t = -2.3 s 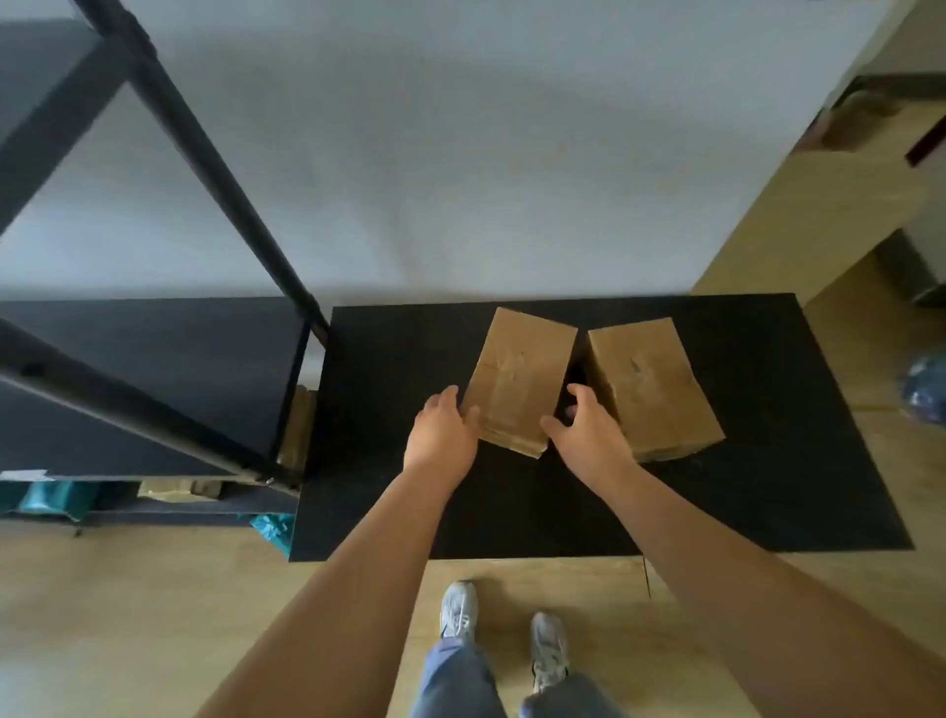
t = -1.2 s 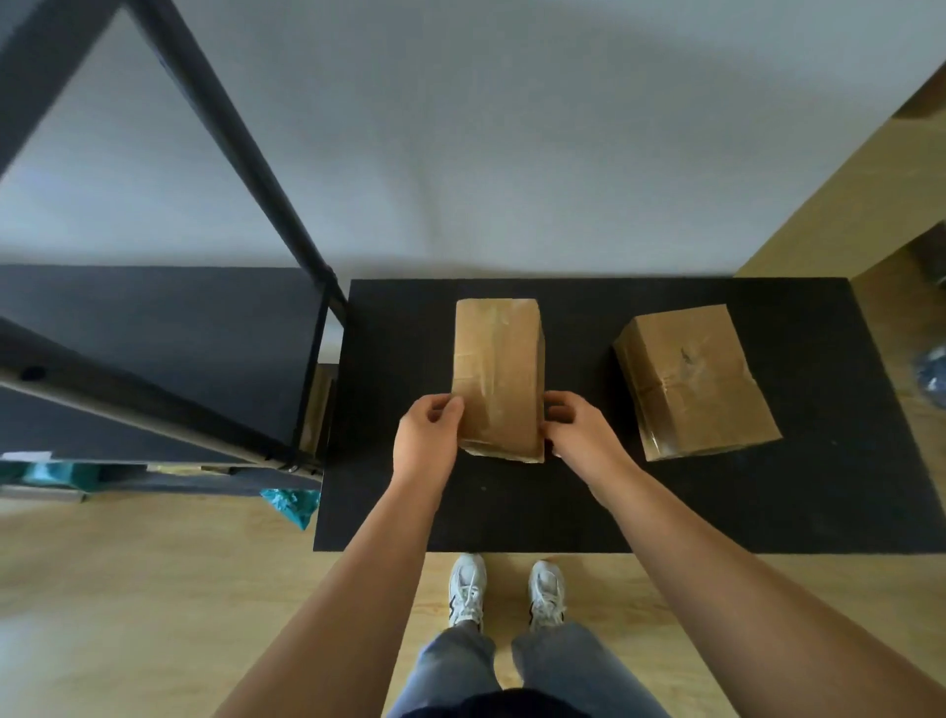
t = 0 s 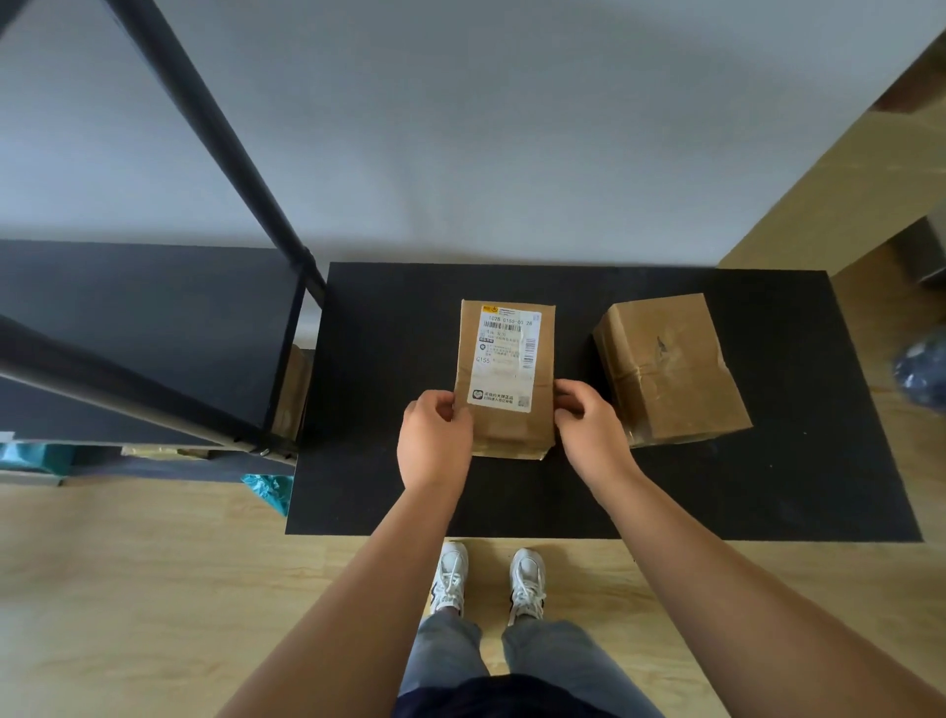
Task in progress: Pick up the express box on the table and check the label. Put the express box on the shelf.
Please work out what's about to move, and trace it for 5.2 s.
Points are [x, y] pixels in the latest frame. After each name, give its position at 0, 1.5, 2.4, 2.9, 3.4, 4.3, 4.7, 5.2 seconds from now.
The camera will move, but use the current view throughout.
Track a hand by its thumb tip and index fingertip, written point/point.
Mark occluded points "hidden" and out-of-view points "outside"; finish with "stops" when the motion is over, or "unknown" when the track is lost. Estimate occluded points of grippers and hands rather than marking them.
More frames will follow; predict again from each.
brown cardboard box labeled G155: [506, 378] [560, 249] [583, 246] [567, 305] [608, 293] [514, 369] [245, 574] outside
left hand: [463, 405]/[455, 395] [460, 305]/[467, 249] [466, 313]/[458, 252] [439, 301]/[445, 293] [445, 340]/[437, 276] [387, 381]/[392, 344] [106, 600]/[133, 532] outside
right hand: [559, 405]/[558, 375] [629, 309]/[643, 246] [722, 329]/[730, 215] [686, 314]/[670, 232] [816, 327]/[788, 221] [611, 342]/[598, 280] [381, 502]/[341, 419] outside

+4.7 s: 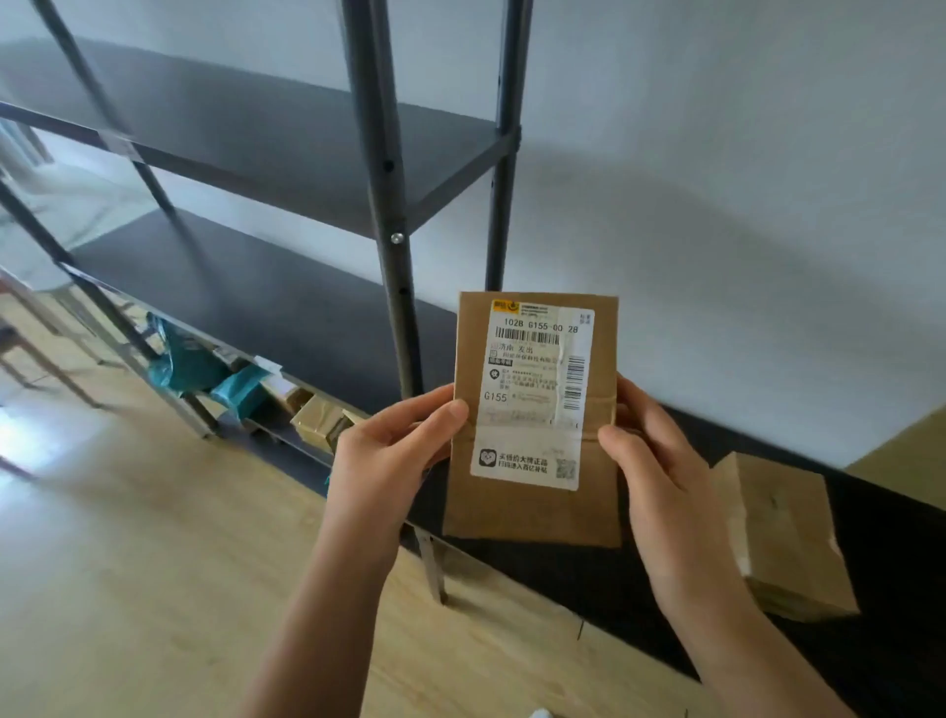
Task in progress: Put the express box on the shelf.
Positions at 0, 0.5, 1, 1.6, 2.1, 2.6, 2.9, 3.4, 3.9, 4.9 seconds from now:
brown cardboard box labeled G155: [535, 419] [292, 473] [241, 432] [304, 354] [334, 326] [333, 321] [339, 309] stops
left hand: [456, 411]/[463, 394] [81, 496]/[103, 494] [74, 423]/[90, 410] [202, 311]/[217, 302] [238, 292]/[248, 289] [212, 324]/[239, 298] [218, 324]/[249, 288] [192, 347]/[221, 303] [134, 384]/[173, 356] [374, 623]/[430, 571]
right hand: [603, 420]/[598, 373] [239, 488]/[240, 477] [186, 414]/[192, 413] [247, 321]/[272, 320] [265, 304]/[303, 300] [248, 331]/[272, 314] [261, 330]/[287, 304] [251, 332]/[288, 313] [174, 380]/[222, 360] outside/[491, 704]

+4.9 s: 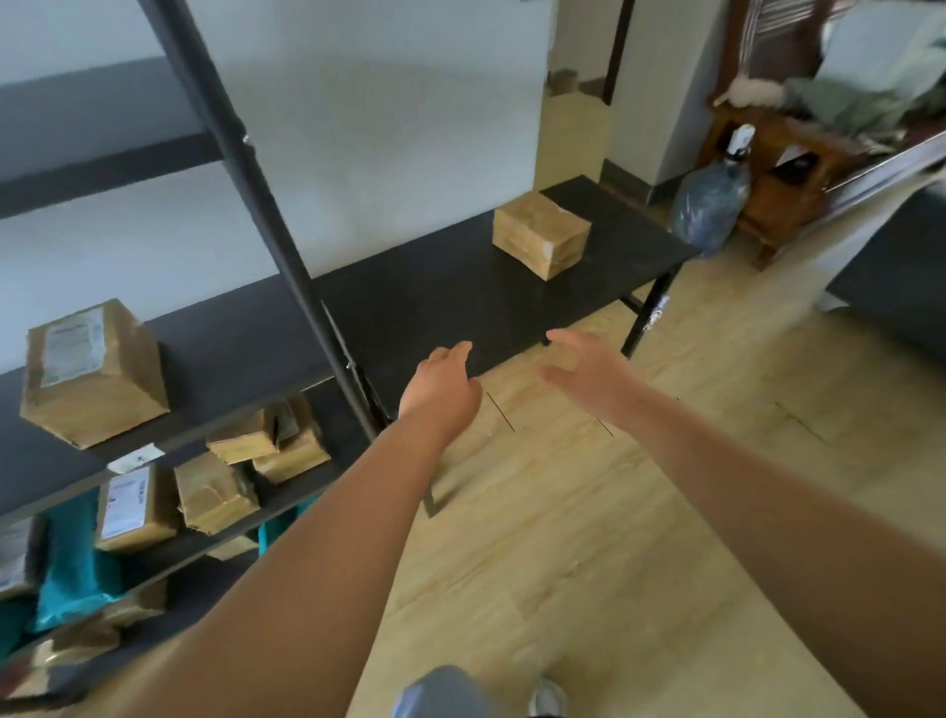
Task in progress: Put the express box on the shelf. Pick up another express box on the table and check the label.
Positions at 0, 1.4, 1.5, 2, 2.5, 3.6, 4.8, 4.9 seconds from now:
brown cardboard box labeled N294: [541, 234] [526, 252] [528, 251] [506, 254] [521, 259] [535, 276] [540, 143] [544, 133]
left hand: [472, 374]/[464, 335] [552, 225]/[537, 239] [547, 224]/[530, 238] [534, 213]/[520, 215] [529, 242]/[524, 241] [549, 242]/[521, 260] [573, 68]/[541, 95] [580, 57]/[546, 83]
right hand: [541, 363]/[548, 328] [573, 214]/[567, 204] [568, 215]/[564, 205] [555, 220]/[546, 222] [562, 221]/[555, 213] [580, 223]/[576, 233] [625, 59]/[602, 76] [633, 51]/[610, 61]

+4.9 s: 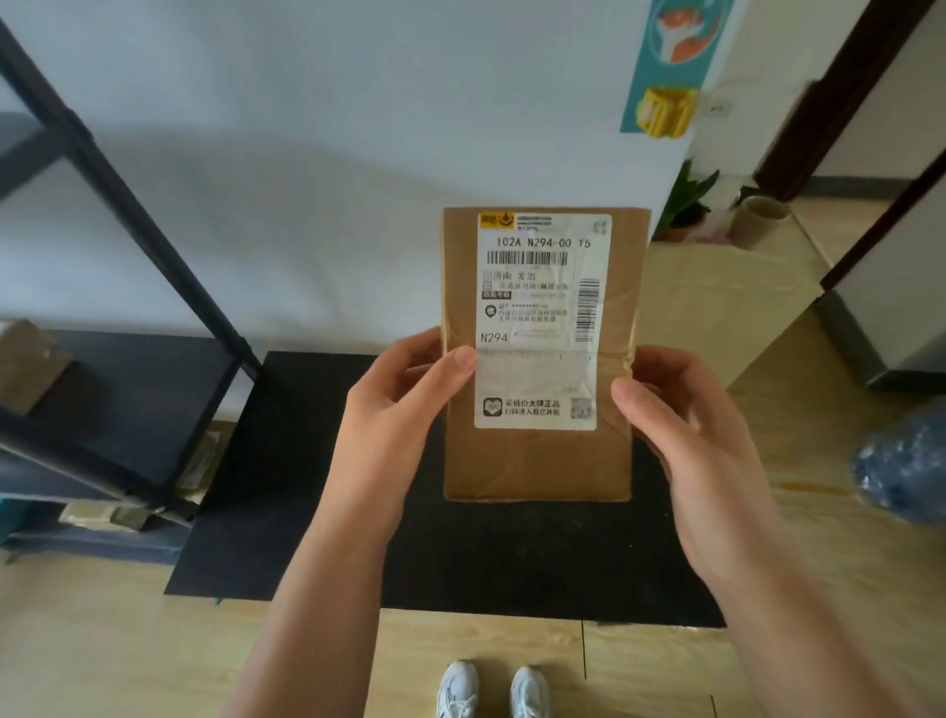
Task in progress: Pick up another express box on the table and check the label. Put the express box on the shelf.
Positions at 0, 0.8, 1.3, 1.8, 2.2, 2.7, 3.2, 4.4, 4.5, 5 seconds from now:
brown cardboard box labeled N294: [541, 354] [541, 338] [527, 342] [470, 348] [365, 451] [69, 676] outside outside outside outside
left hand: [475, 362]/[465, 339] [446, 332]/[452, 323] [421, 321]/[444, 332] [383, 337]/[405, 326] [285, 483]/[295, 426] outside outside outside outside outside
right hand: [624, 394]/[613, 356] [641, 381]/[633, 331] [625, 383]/[612, 348] [543, 404]/[546, 345] [416, 484]/[437, 417] [129, 673]/[169, 595] outside outside outside outside

